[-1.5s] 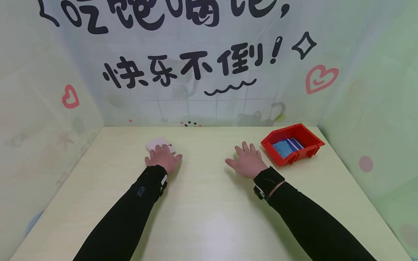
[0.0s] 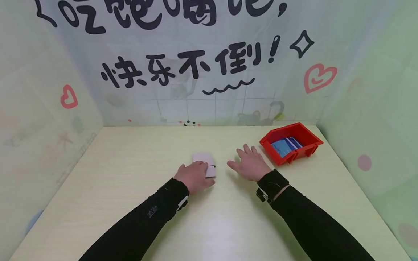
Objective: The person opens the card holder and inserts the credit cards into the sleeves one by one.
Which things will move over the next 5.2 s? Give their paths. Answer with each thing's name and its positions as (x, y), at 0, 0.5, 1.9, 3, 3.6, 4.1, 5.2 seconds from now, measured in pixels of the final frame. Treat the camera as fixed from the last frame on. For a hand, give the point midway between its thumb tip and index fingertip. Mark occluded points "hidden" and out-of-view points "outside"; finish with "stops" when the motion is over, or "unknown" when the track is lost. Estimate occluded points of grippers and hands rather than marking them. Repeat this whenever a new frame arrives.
pale pink card holder: (204, 165) (215, 175) stops
red plastic bin: (291, 143) (291, 143) (291, 141) (279, 143) (265, 145) stops
light blue credit card: (281, 148) (281, 148) (281, 148) (271, 148) (260, 151) stops
left hand: (208, 172) (217, 183) (207, 173) (207, 175) (208, 176) (210, 178) (211, 183)

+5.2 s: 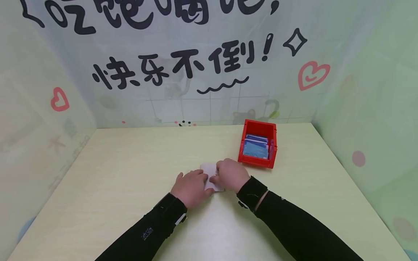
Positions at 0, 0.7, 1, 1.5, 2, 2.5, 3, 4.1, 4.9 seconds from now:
left hand: (207, 183) (207, 183) (208, 182) (208, 182) (217, 181) (219, 184) (212, 176) (188, 177) (192, 184)
right hand: (212, 176) (212, 176) (214, 177) (217, 173) (222, 175) (224, 176) (225, 176) (228, 177) (218, 171)

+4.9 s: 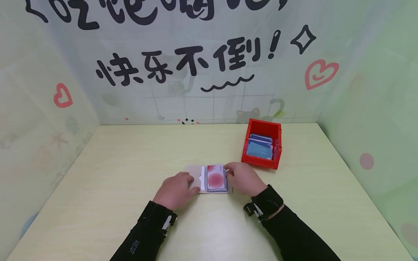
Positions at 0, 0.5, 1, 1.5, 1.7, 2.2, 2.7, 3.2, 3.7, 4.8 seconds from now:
left hand: (194, 183) (194, 183) (195, 182) (195, 176) (195, 174) (192, 170) (193, 178) (193, 181) stops
right hand: (221, 171) (220, 169) (218, 168) (211, 170) (208, 172) (212, 172) (222, 168) (222, 170) (221, 168) (207, 172)

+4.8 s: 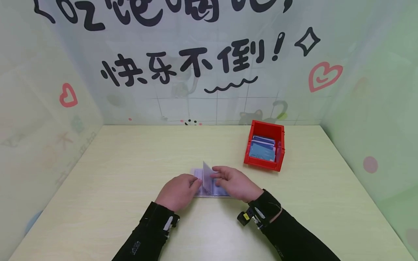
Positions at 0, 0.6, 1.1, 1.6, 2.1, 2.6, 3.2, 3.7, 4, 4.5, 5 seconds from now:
left hand: (197, 184) (200, 179) (196, 178) (197, 172) stops
right hand: (210, 173) (209, 176) (214, 172) (250, 149) (256, 151) (258, 151) (258, 151) (258, 150) (258, 151) (258, 149) (260, 143)

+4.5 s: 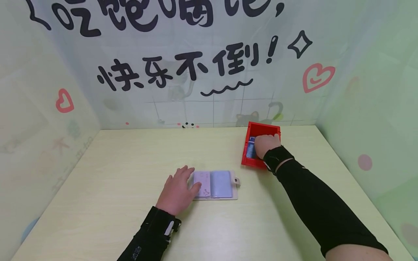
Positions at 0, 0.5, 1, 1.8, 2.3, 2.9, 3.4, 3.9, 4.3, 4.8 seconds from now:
light blue credit card: (252, 152) (256, 150) (260, 140) (219, 167) (210, 168) (207, 177) (208, 179) (210, 180) stops
right hand: (255, 151) (257, 144) (256, 137) (222, 161) (222, 165) (225, 175) stops

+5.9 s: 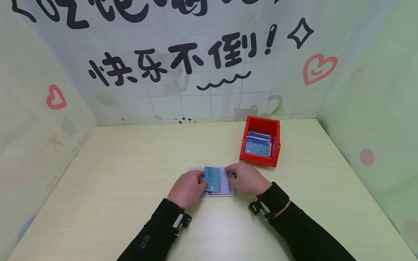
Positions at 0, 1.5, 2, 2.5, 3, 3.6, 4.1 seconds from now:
right hand: (223, 174) (222, 173) (215, 179) (216, 179) (215, 179) (213, 173) (214, 166)

